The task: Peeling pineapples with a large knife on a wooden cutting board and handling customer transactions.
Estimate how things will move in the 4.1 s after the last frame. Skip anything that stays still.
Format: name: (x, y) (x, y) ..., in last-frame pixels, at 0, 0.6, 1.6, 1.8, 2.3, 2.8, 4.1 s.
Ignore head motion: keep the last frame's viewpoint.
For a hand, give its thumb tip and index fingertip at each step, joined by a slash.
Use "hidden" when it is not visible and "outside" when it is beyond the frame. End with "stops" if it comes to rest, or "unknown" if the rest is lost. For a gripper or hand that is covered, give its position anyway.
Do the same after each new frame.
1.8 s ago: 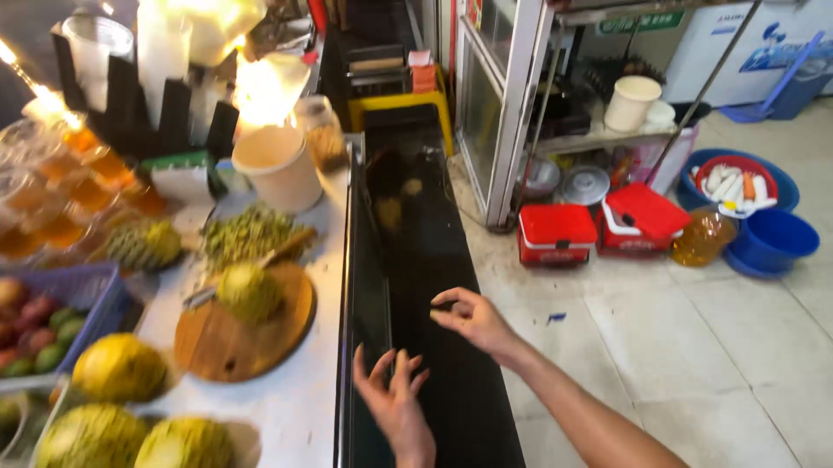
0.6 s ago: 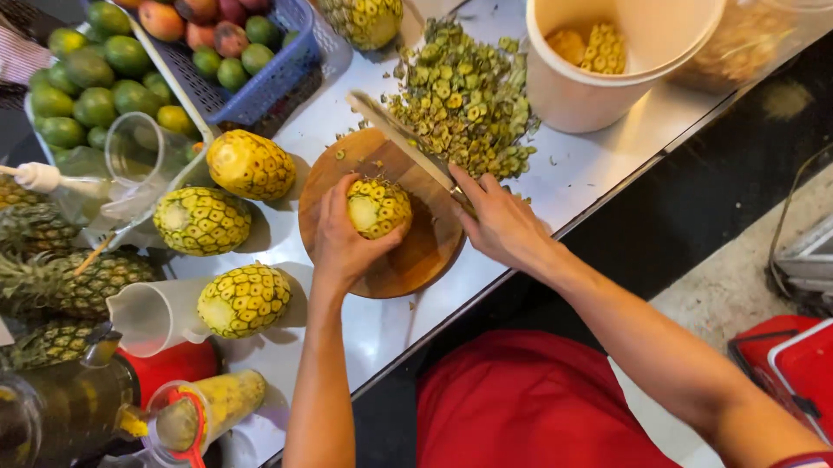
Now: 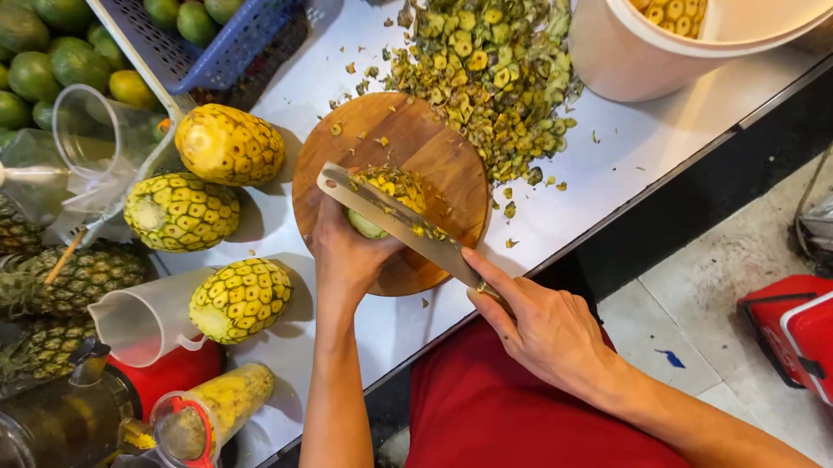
large kitchen knife: (416, 231) (387, 196) (418, 183) (428, 185) (460, 125) (426, 218) (447, 193)
peeled yellow pineapple: (385, 204) (380, 192) (373, 187) (375, 191) (381, 188) (388, 181) (383, 189)
left hand: (408, 225)/(357, 177) (406, 221)/(363, 176) (400, 211)/(351, 156) (396, 215)/(349, 159) (397, 232)/(365, 149) (409, 214)/(359, 154) (404, 218)/(357, 155)
right hand: (477, 301)/(470, 248) (454, 266)/(447, 215) (472, 236)/(457, 199) (478, 240)/(469, 210) (497, 201)/(491, 177) (492, 290)/(482, 236) (497, 241)/(482, 218)

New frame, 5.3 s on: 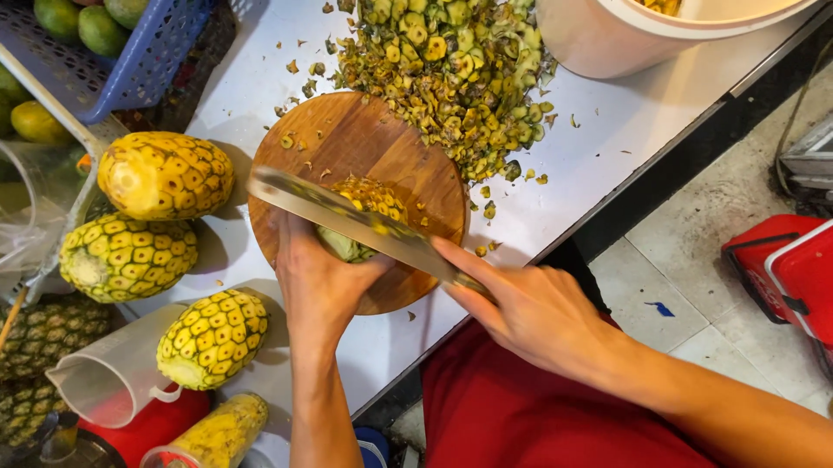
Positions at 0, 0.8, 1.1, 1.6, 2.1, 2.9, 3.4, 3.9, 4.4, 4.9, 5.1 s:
large kitchen knife: (371, 234) (421, 225) (402, 207) (416, 184) (401, 242) (381, 197) (405, 188) (390, 252) (413, 247) (366, 201) (411, 224)
peeled yellow pineapple: (359, 220) (348, 220) (348, 220) (356, 223) (363, 220) (353, 224) (366, 229) (359, 227) (357, 232) stops
left hand: (393, 245)/(332, 196) (382, 240)/(315, 183) (379, 240)/(316, 181) (395, 256)/(325, 177) (391, 246)/(329, 191) (387, 245)/(322, 186) (383, 264)/(335, 186) (392, 257)/(330, 199) (388, 259)/(317, 202) (379, 258)/(313, 197) (379, 262)/(315, 200)
right hand: (463, 298)/(444, 237) (486, 276)/(463, 231) (468, 261)/(457, 230) (474, 251)/(461, 210) (478, 301)/(455, 244) (455, 253)/(440, 216) (476, 238)/(460, 217) (471, 318)/(453, 259) (482, 302)/(458, 242) (444, 259)/(427, 222) (469, 268)/(451, 242)

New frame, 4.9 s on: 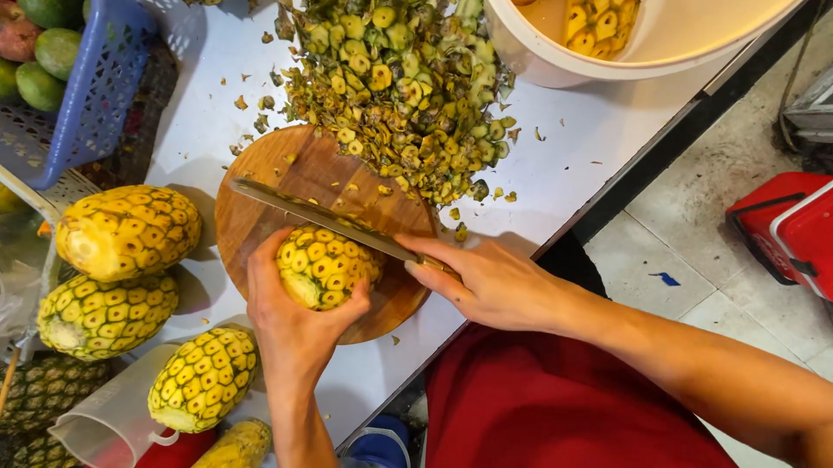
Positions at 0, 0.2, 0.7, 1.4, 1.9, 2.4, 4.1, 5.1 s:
large kitchen knife: (345, 227) (392, 245) (394, 253) (444, 263) (360, 257) (400, 242) hidden (427, 238)
peeled yellow pineapple: (328, 265) (332, 266) (323, 344) (298, 423) (292, 419) (295, 386) stops
partly peeled greenish pineapple: hidden hidden (188, 17) (188, 17) (188, 17) (188, 17) (330, 208) (355, 223)
left hand: (362, 283)/(290, 231) (363, 286)/(293, 233) (303, 387)/(291, 346) (302, 426)/(252, 450) (304, 424)/(230, 452) (195, 13)/(171, 40) (410, 220)/(283, 186) (373, 226)/(295, 210)
right hand: (426, 280)/(409, 241) (452, 286)/(434, 258) (457, 279)/(450, 262) (502, 267)/(502, 286) (389, 259)/(386, 263) (449, 240)/(444, 242) (406, 179)/(372, 132) (530, 293)/(495, 226)

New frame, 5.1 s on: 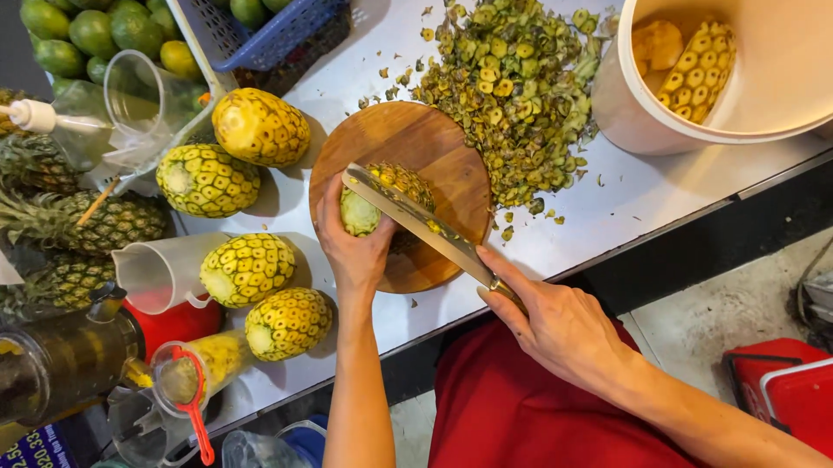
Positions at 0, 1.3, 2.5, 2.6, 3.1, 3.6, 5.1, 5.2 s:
large kitchen knife: (429, 231) (410, 166) (438, 187) (447, 173) (420, 216) (413, 188) (430, 194) (419, 204)
left hand: (393, 212)/(342, 175) (383, 195)/(342, 161) (379, 210)/(349, 159) (382, 216)/(355, 154) (395, 202)/(343, 165) (393, 197)/(344, 165) (399, 213)/(354, 167) (397, 212)/(349, 172)
right hand: (487, 300)/(482, 244) (461, 217)/(453, 193) (478, 227)/(471, 221) (486, 210)/(482, 200) (477, 279)/(471, 231) (469, 246)/(460, 208) (480, 242)/(470, 208) (475, 261)/(467, 220)

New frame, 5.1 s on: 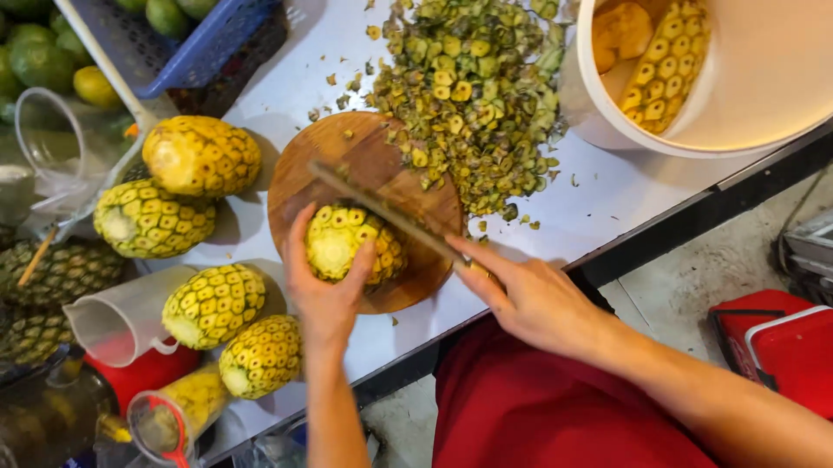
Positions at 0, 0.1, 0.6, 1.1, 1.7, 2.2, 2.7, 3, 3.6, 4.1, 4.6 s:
large kitchen knife: (404, 224) (392, 239) (381, 243) (373, 222) (408, 234) (393, 209) (413, 213) (395, 230) (353, 217) (412, 243) (383, 200)
left hand: (372, 248)/(315, 205) (371, 245)/(311, 209) (375, 251)/(313, 212) (367, 245)/(311, 211) (367, 242)/(315, 206) (365, 246)/(314, 209) (361, 255)/(319, 202) (372, 245)/(317, 199) (364, 236)/(306, 205) (357, 227)/(308, 201) (352, 223)/(306, 196)
right hand: (463, 275)/(450, 232) (460, 298)/(448, 249) (454, 308)/(441, 254) (447, 282)/(434, 237) (473, 285)/(458, 249) (452, 254)/(442, 234) (473, 249)/(461, 234) (467, 287)/(452, 239) (436, 287)/(420, 234) (468, 294)/(454, 248) (441, 248)/(431, 222)

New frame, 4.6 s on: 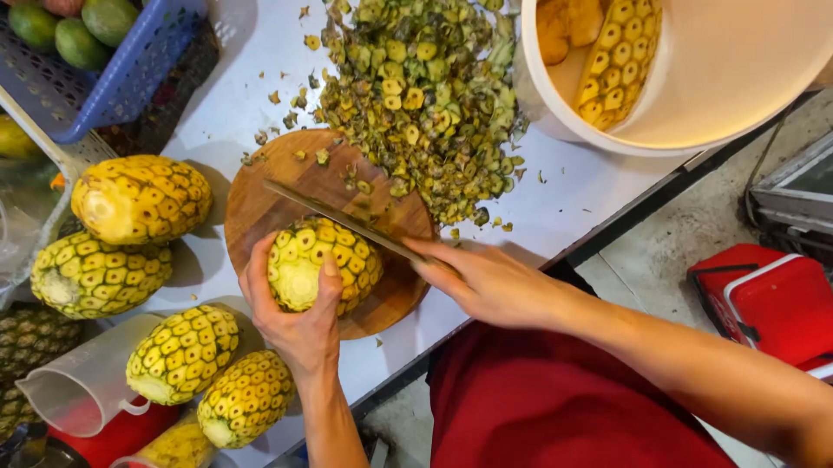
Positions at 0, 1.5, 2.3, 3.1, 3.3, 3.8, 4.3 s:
large kitchen knife: (358, 226) (401, 272) (408, 276) (402, 254) (373, 228) (381, 291) (363, 278)
partly peeled greenish pineapple: (324, 265) (330, 272) (331, 266) (335, 270) (338, 270) (337, 281) (334, 283)
left hand: (327, 256)/(273, 234) (341, 266)/(280, 247) (343, 267)/(281, 243) (341, 270)/(281, 245) (341, 276)/(286, 243) (354, 278)/(282, 259) (356, 280)/(281, 261)
right hand: (425, 271)/(412, 241) (458, 315)/(441, 270) (479, 327)/(451, 280) (466, 298)/(449, 281) (432, 272)/(423, 258) (462, 346)/(441, 289) (453, 337)/(429, 279)

